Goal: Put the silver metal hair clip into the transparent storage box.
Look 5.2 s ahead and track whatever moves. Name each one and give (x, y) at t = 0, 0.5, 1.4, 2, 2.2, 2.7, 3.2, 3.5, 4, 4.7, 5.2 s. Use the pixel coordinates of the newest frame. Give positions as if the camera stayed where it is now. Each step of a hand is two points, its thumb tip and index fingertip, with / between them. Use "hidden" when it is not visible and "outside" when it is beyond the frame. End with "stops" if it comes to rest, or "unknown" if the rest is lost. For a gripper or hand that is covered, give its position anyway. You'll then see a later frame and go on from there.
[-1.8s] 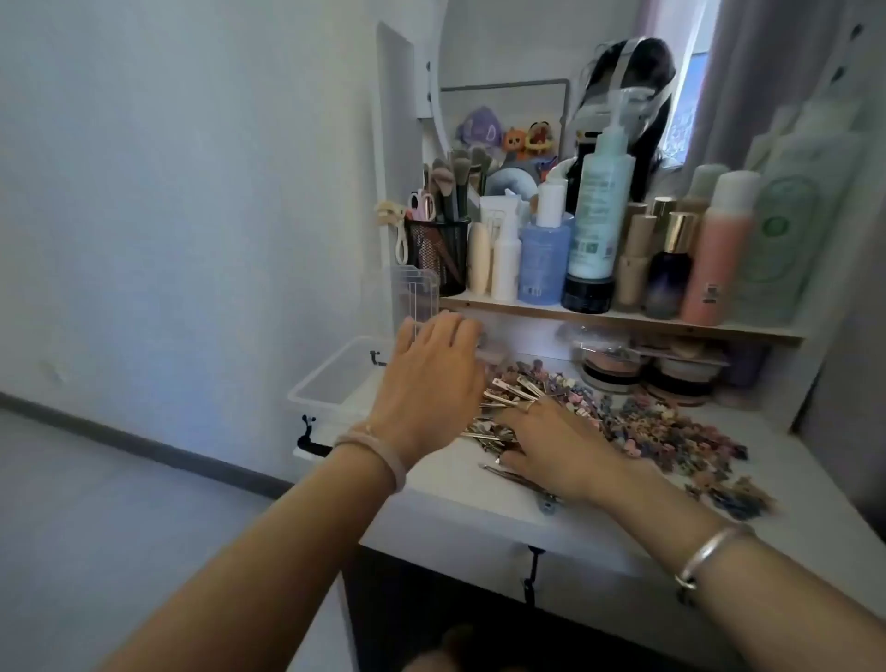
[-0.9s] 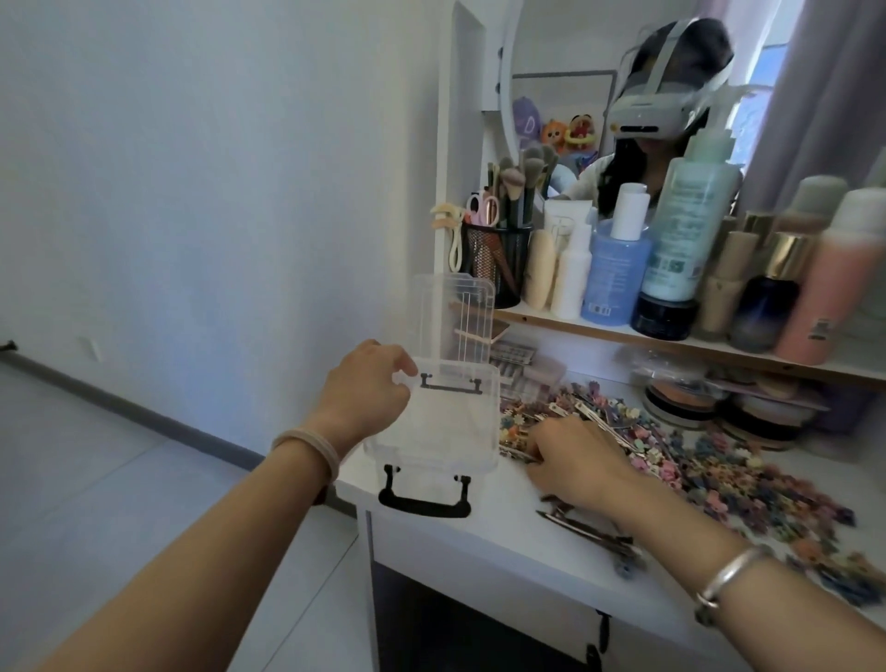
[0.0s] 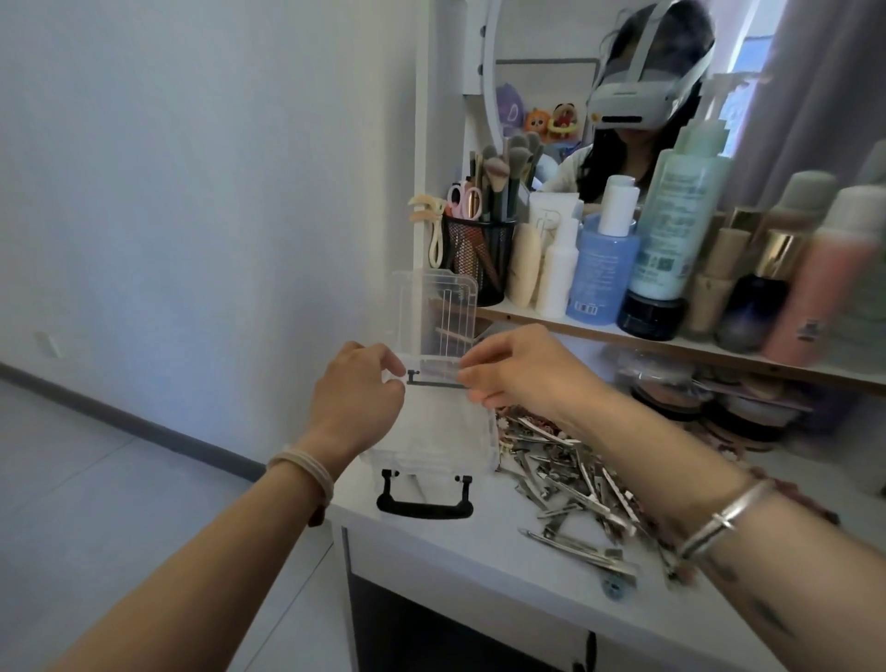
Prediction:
silver metal hair clip: (446, 360) (407, 489) (407, 489) hidden hidden hidden hidden hidden hidden hidden hidden
silver metal hair clip: hidden hidden hidden (525, 474) (491, 399) (427, 497) (427, 497) (427, 497) hidden hidden hidden
silver metal hair clip: hidden hidden hidden (508, 473) (508, 473) (504, 446) (500, 419) (498, 403) (449, 448) stops
silver metal hair clip: hidden hidden hidden hidden hidden hidden hidden hidden hidden (524, 383) (473, 439)
left hand: (390, 369)/(401, 360) (377, 374)/(389, 360) (371, 373)/(381, 363) (373, 372)/(385, 366) (381, 374)/(393, 366) (376, 376)/(388, 365) (375, 375)/(389, 367) (378, 374)/(390, 369) (388, 375)/(401, 367) stops
right hand: (456, 375)/(456, 373) (538, 475)/(549, 478) (491, 462)/(483, 445) (512, 446)/(494, 453) (486, 389)/(478, 388) (495, 460)/(493, 472) (509, 473)/(515, 472) (497, 396)/(488, 402) (516, 394)/(507, 392) (524, 382)/(521, 396) (493, 370)/(491, 382)

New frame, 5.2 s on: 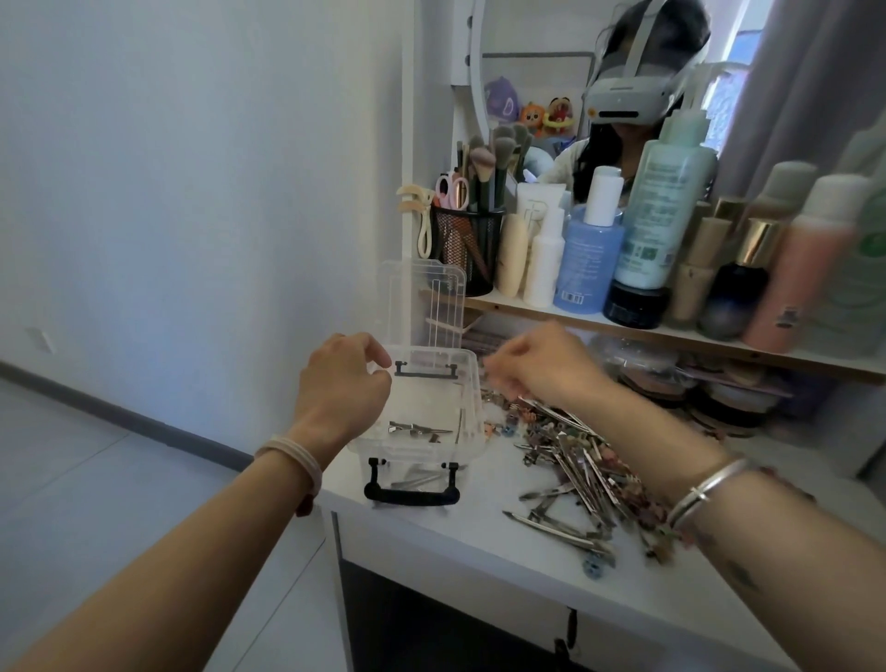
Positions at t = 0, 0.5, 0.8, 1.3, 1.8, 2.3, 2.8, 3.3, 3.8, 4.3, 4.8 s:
transparent storage box: (419, 413) (417, 413) (430, 415) (437, 414) (436, 415) (440, 415) (440, 415) (440, 415) (430, 411) stops
silver metal hair clip: hidden (495, 395) (488, 355) hidden hidden hidden hidden hidden hidden hidden hidden
silver metal hair clip: hidden hidden (540, 409) (539, 412) (508, 320) hidden hidden hidden hidden hidden hidden
silver metal hair clip: hidden hidden hidden hidden hidden (585, 422) (562, 394) (539, 366) (433, 415) hidden hidden
left hand: (376, 363)/(387, 353) (371, 360)/(383, 353) (385, 362)/(398, 355) (392, 363)/(405, 358) (393, 362)/(406, 358) (395, 363)/(409, 359) (397, 361)/(409, 358) (398, 361)/(410, 358) (385, 359)/(398, 357) stops
right hand: (479, 358)/(478, 370) (495, 384)/(491, 391) (482, 350)/(483, 360) (573, 418)/(551, 408) (526, 319)/(515, 312) (564, 361)/(543, 360) (579, 423)/(574, 414) (530, 363)/(526, 356) (526, 398)/(514, 400) (524, 417)/(526, 413) (474, 348)/(475, 360)

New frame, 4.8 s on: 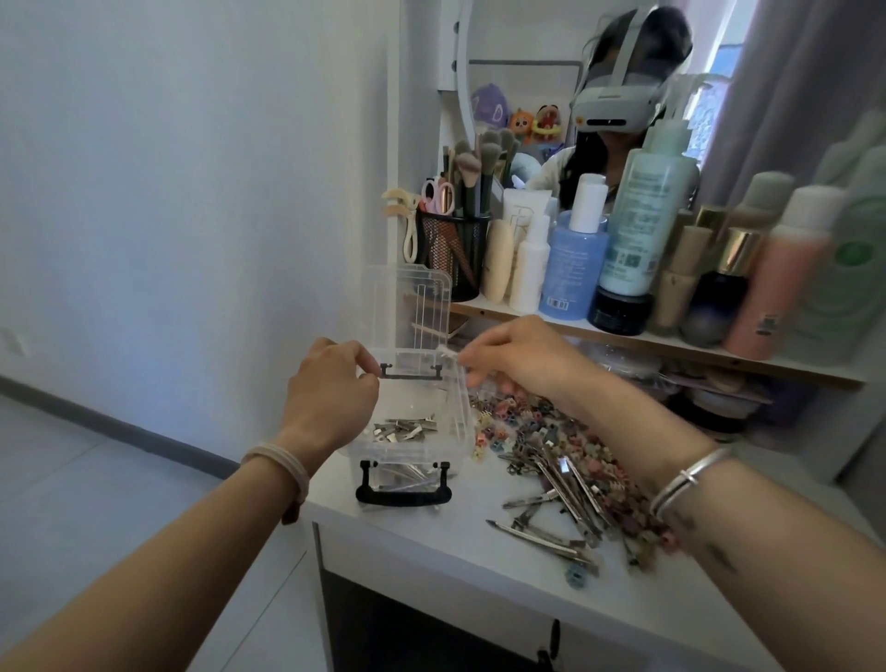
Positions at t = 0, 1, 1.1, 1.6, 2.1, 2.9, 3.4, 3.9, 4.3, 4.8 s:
transparent storage box: (408, 416) (396, 408) (400, 412) (417, 413) (423, 413) (438, 416) (441, 419) (439, 426) stops
silver metal hair clip: hidden (479, 404) (481, 370) hidden hidden hidden hidden hidden hidden hidden
silver metal hair clip: hidden hidden hidden hidden hidden (614, 392) (569, 383) (441, 440) stops
bunch of long silver hair clips: hidden (567, 488) (567, 488) (567, 488) (567, 488) (567, 488) (567, 488) (567, 488) (564, 475) (520, 372)
left hand: (363, 363)/(377, 360) (349, 357)/(366, 355) (355, 359)/(372, 357) (372, 360)/(385, 356) (379, 358)/(392, 355) (394, 360)/(409, 362) (396, 365)/(409, 365) (393, 372)/(406, 372) stops
right hand: (458, 354)/(458, 366) (487, 399)/(478, 402) (484, 372)/(475, 376) (539, 377)/(527, 379) (556, 397)/(548, 398) (615, 436)/(617, 425) (546, 375)/(539, 362) (544, 427)/(550, 433) (566, 479)/(582, 475) (524, 390)/(514, 383)

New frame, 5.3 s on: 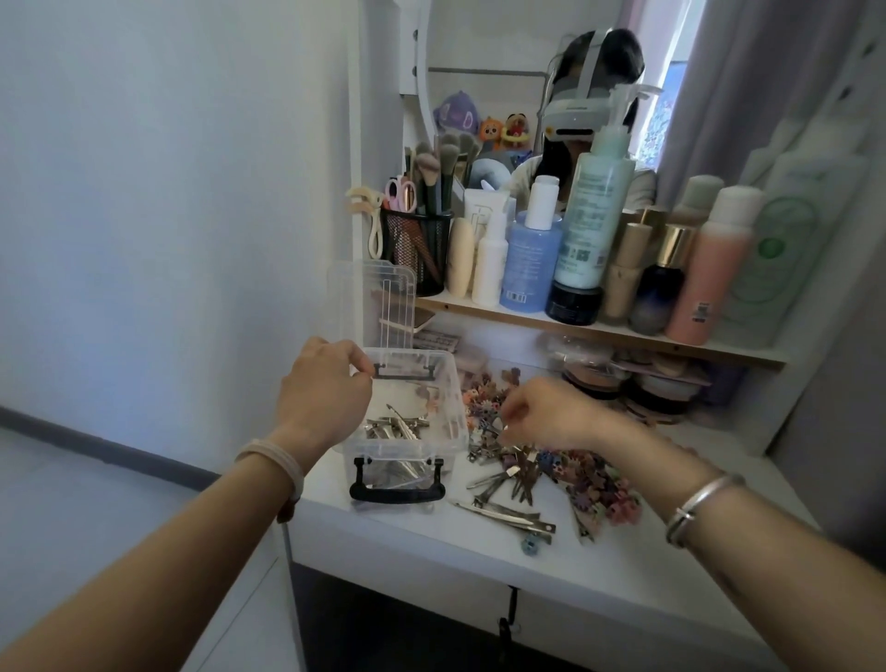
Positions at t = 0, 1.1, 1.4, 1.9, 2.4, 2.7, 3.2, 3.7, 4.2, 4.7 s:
silver metal hair clip: hidden (461, 329) (406, 318) (402, 423) hidden hidden hidden hidden hidden hidden
silver metal hair clip: hidden (487, 447) (487, 447) (487, 447) (482, 447) (483, 445) (480, 306) hidden hidden hidden
silver metal hair clip: hidden hidden hidden hidden hidden hidden (500, 486) (500, 486) (501, 464) (491, 458)
right hand: (494, 436)/(501, 429) (453, 304)/(445, 295) (401, 296)/(396, 284) (466, 363)/(457, 368) (501, 442)/(487, 444) (496, 449)/(503, 449) (482, 329)/(487, 331) (505, 448)/(496, 432) (513, 457)/(506, 447) (513, 444)/(517, 452)

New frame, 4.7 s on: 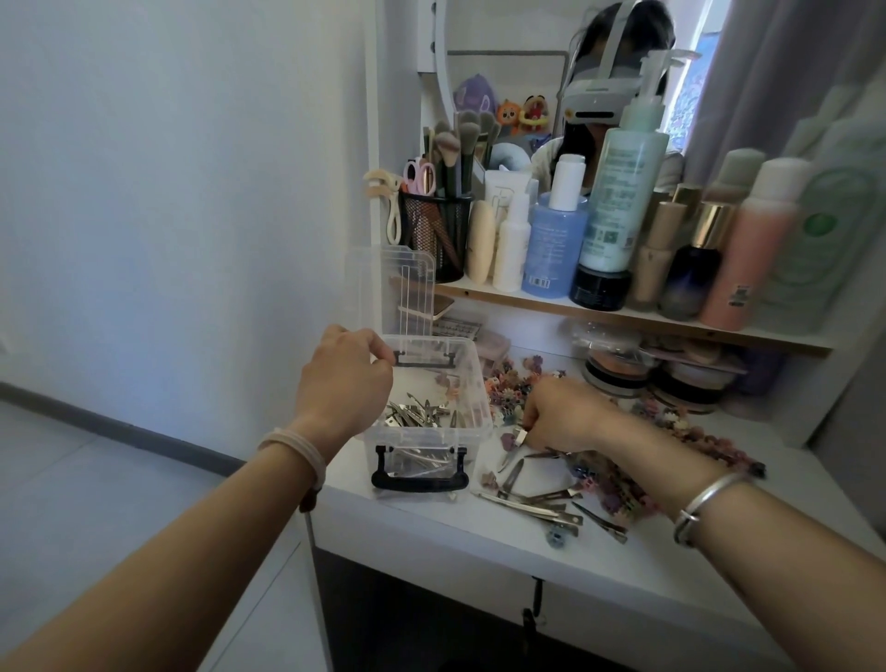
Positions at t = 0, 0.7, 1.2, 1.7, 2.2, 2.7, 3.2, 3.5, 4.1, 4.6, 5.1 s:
transparent storage box: (426, 402) (426, 402) (425, 402) (427, 401) (427, 402) (428, 401) (426, 400) (427, 401) (430, 407) (380, 399) (382, 396)
silver metal hair clip: (514, 448) (451, 353) hidden hidden hidden hidden hidden hidden hidden hidden hidden
silver metal hair clip: (545, 454) (545, 454) (513, 446) (510, 438) (469, 335) hidden hidden hidden hidden hidden hidden
bunch of silver metal hair clips: (530, 507) (530, 507) (530, 507) (530, 507) (530, 507) (530, 507) (507, 466) (504, 453) (405, 397) hidden hidden
left hand: (374, 348)/(391, 352) (375, 347)/(390, 349) (376, 348)/(391, 351) (375, 349)/(392, 351) (376, 350)/(393, 353) (377, 348)/(392, 352) (376, 348)/(392, 352) (376, 348)/(391, 351) (377, 347)/(390, 349) (329, 353)/(351, 349) (329, 346)/(351, 348)
right hand: (536, 433)/(540, 442) (454, 341)/(444, 334) (547, 446)/(538, 448) (522, 440)/(510, 444) (461, 346)/(474, 350) (489, 418)/(492, 422) (512, 471)/(510, 466) (520, 461)/(515, 447) (403, 352)/(406, 346) (476, 398)/(470, 396) (438, 336)/(431, 337)

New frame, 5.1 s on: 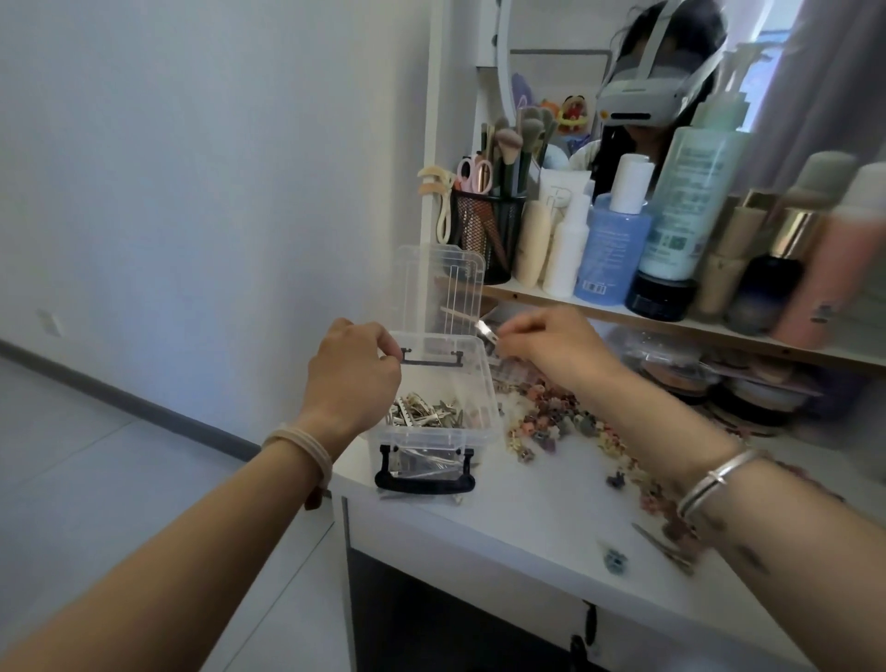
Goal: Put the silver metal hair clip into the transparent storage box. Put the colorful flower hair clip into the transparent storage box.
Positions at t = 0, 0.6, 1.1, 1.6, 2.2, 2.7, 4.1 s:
transparent storage box: (432, 400) (483, 425) (488, 426) (489, 427) (457, 418) (389, 391) (424, 388)
silver metal hair clip: (472, 324) (513, 431) (513, 431) (513, 431) hidden hidden hidden
silver metal hair clip: (664, 549) (664, 548) (635, 548) (590, 528) (495, 321) hidden hidden
left hand: (381, 346)/(402, 349) (433, 362)/(449, 367) (437, 364)/(454, 366) (437, 365)/(452, 366) (414, 359)/(432, 362) (344, 343)/(359, 340) (383, 336)/(398, 339)
right hand: (492, 341)/(486, 342) (663, 541)/(672, 535) (617, 520)/(613, 537) (616, 511)/(604, 523) (480, 354)/(474, 358) (491, 394)/(468, 380) (486, 392)/(473, 389)

